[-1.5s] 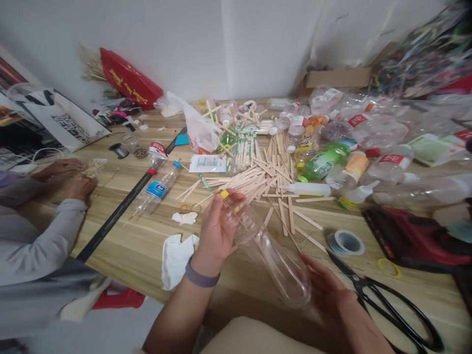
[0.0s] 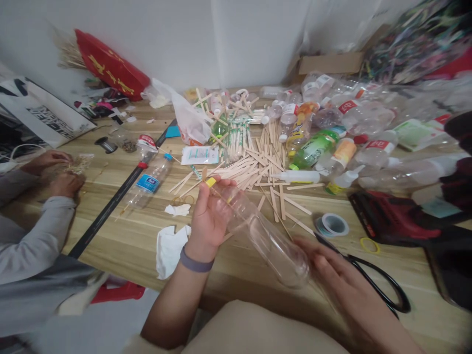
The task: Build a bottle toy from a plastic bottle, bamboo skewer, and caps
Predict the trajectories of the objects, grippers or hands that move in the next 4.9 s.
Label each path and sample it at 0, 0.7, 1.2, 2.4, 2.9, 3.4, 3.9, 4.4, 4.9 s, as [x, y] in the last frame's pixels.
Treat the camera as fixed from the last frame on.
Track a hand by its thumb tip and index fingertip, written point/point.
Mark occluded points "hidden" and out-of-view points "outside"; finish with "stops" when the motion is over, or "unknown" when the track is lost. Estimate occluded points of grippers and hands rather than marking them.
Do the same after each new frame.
clear bottle with yellow cap and skewer: [264, 234] [233, 192] [254, 229] [264, 225] [266, 228] [274, 250] [267, 199] [246, 206] [242, 208]
left hand: [202, 176]/[216, 180] [184, 164]/[197, 156] [206, 164]/[220, 169] [225, 180]/[233, 183] [227, 181]/[239, 184] [219, 191]/[235, 188] [280, 214]/[272, 200] [252, 196]/[256, 203] [249, 200]/[243, 190]
right hand: [311, 252]/[295, 246] [269, 256]/[260, 251] [310, 230]/[311, 205] [276, 264]/[269, 217] [279, 269]/[268, 217] [283, 284]/[263, 222] [265, 241]/[284, 194] [284, 218]/[284, 230] [297, 213]/[291, 221]

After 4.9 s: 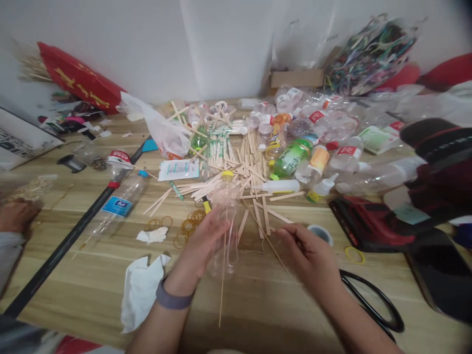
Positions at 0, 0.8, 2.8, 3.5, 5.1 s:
clear bottle with yellow cap and skewer: [224, 226] [217, 220] [186, 208] [181, 218] [181, 218]
thin tan rubber band: [255, 243] [255, 243] hidden [242, 263] hidden
left hand: [229, 219]/[224, 206] [226, 216]/[223, 208] [197, 238]/[196, 213] [253, 289]/[257, 293] [264, 289]/[263, 299]
right hand: [278, 230]/[274, 239] [266, 243]/[262, 251] [433, 296]/[398, 272] [315, 318]/[300, 310] unknown

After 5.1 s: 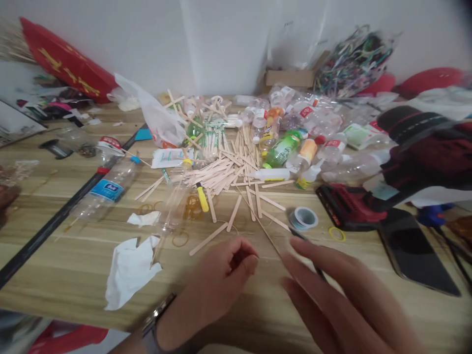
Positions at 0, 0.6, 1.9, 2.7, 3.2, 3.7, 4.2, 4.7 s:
yellow plastic ring: [337, 233] [337, 233] [249, 231] [244, 229] [249, 235] [249, 227] [251, 228] [257, 237]
left hand: [256, 258]/[255, 269] [260, 261]/[255, 271] [254, 231]/[245, 240] [244, 233]/[244, 235] [248, 242]/[249, 248] [245, 232]/[241, 243] [255, 237]/[256, 244] [254, 239]/[252, 245]

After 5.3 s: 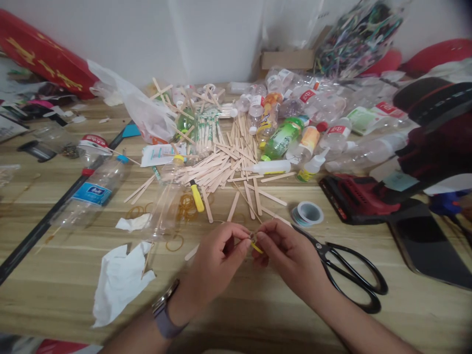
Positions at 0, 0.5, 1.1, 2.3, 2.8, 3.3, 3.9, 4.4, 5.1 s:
yellow plastic ring: [257, 247] [261, 249] [260, 250] [247, 234] [255, 242] [250, 234] [248, 235] [261, 251] [252, 247]
thin tan rubber band: [252, 236] [256, 244] [256, 246] [250, 238] [252, 246] hidden hidden [256, 245] hidden
left hand: [247, 240]/[249, 245] [249, 244]/[253, 248] [249, 247]/[252, 253] [254, 239]/[245, 245] [253, 244]/[250, 252] [247, 239]/[242, 248] [246, 233]/[248, 243] [255, 251]/[254, 259] [248, 244]/[248, 251]
right hand: [252, 232]/[256, 240] [266, 221]/[272, 231] [269, 219]/[272, 228] [265, 231]/[271, 246] [266, 228]/[270, 240] [255, 257]/[252, 266] [253, 258]/[252, 270] [259, 232]/[258, 237] [253, 244]/[247, 246]

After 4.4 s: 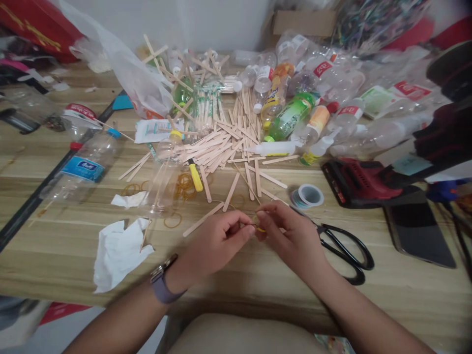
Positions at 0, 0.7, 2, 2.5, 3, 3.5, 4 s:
yellow plastic ring: [260, 229] [251, 225] [249, 225] [249, 223] [249, 221] [248, 222] [251, 213]
thin tan rubber band: [255, 224] hidden [249, 216] [249, 217] [248, 216] [250, 215] [252, 220]
left hand: [254, 229]/[252, 237] [247, 223]/[246, 230] [255, 216]/[243, 224] [253, 218]/[245, 224] [249, 213]/[241, 220] [249, 212]/[241, 219] [245, 215]/[243, 223]
right hand: [259, 211]/[258, 217] [252, 223]/[246, 225] [257, 217]/[255, 218] [256, 221]/[251, 226] [261, 217]/[262, 217] [271, 212]/[278, 226] [272, 209]/[278, 226]

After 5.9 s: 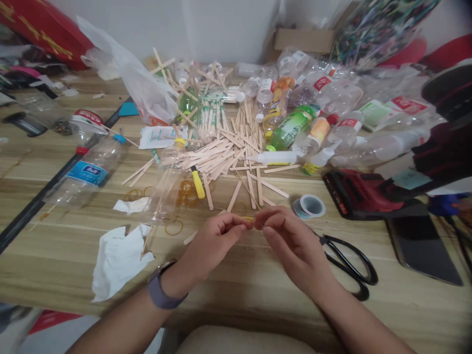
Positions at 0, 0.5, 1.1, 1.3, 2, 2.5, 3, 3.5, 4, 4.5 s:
yellow plastic ring: [249, 219] [236, 217] [240, 219] [241, 217] [242, 224] [249, 223] [253, 222] [254, 221] [252, 223] [259, 219]
thin tan rubber band: [251, 224] hidden hidden hidden [248, 235] [248, 233] [252, 232] [252, 231] [253, 231] [256, 226]
left hand: [249, 225]/[251, 230] [253, 228]/[250, 239] [246, 231]/[243, 242] [246, 232]/[243, 244] [247, 237]/[241, 249] [251, 232]/[242, 241] [255, 232]/[248, 250] [255, 229]/[245, 237] [254, 230]/[244, 235] [257, 230]/[246, 233]
right hand: [265, 226]/[265, 237] [247, 249]/[240, 252] [247, 234]/[250, 243] [245, 236]/[245, 242] [255, 233]/[247, 233] [254, 232]/[251, 242] [258, 235]/[254, 242] [261, 234]/[255, 243] [257, 231]/[254, 231] [281, 207]/[279, 217]

